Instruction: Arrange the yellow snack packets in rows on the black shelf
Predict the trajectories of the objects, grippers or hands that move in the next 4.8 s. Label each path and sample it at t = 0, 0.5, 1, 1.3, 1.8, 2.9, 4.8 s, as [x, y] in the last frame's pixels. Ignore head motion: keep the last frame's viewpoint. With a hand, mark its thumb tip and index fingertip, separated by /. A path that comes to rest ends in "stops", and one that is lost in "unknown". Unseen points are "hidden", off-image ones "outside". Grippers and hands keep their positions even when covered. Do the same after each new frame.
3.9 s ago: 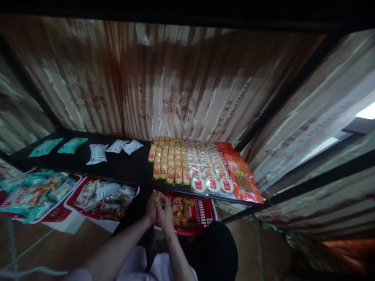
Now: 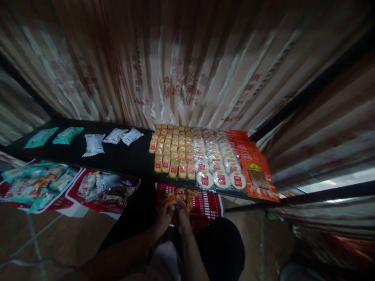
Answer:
yellow snack packet with red label: [172, 199] [174, 203] [175, 207] [176, 210] [177, 208] [174, 203] [173, 205]
left hand: [170, 210]/[174, 207] [167, 211]/[173, 200] [166, 210]/[171, 200] [167, 211]/[173, 203] [168, 211]/[172, 207] [166, 204]/[171, 206] [172, 206]/[173, 203]
right hand: [174, 203]/[175, 199] [180, 203]/[178, 200] [181, 205]/[178, 202] [182, 205]/[180, 205] unknown

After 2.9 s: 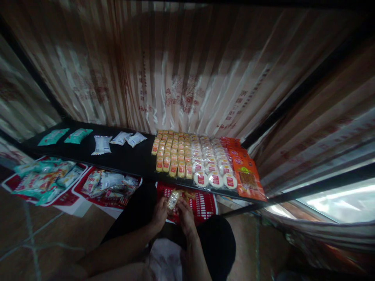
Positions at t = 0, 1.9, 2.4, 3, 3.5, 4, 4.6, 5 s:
yellow snack packet with red label: [173, 200] [172, 201] [173, 200] [174, 200] [170, 200] [163, 189] [151, 175] [148, 169]
left hand: [166, 200]/[170, 202] [172, 202]/[172, 200] [171, 204]/[171, 200] [167, 208]/[170, 201] [165, 206]/[167, 200] [159, 196]/[160, 192] [148, 180]/[149, 177] [144, 174]/[145, 171]

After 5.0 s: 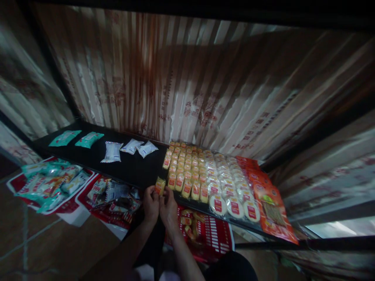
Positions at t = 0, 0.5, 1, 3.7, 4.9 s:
yellow snack packet with red label: [159, 187] [159, 178] [163, 171] [167, 167] [167, 167]
left hand: [155, 192]/[155, 188] [156, 183]/[156, 179] [158, 175]/[160, 174] [160, 174]/[161, 167] [171, 185]/[169, 172]
right hand: [163, 195]/[165, 187] [163, 186]/[163, 181] [163, 180]/[163, 176] unknown

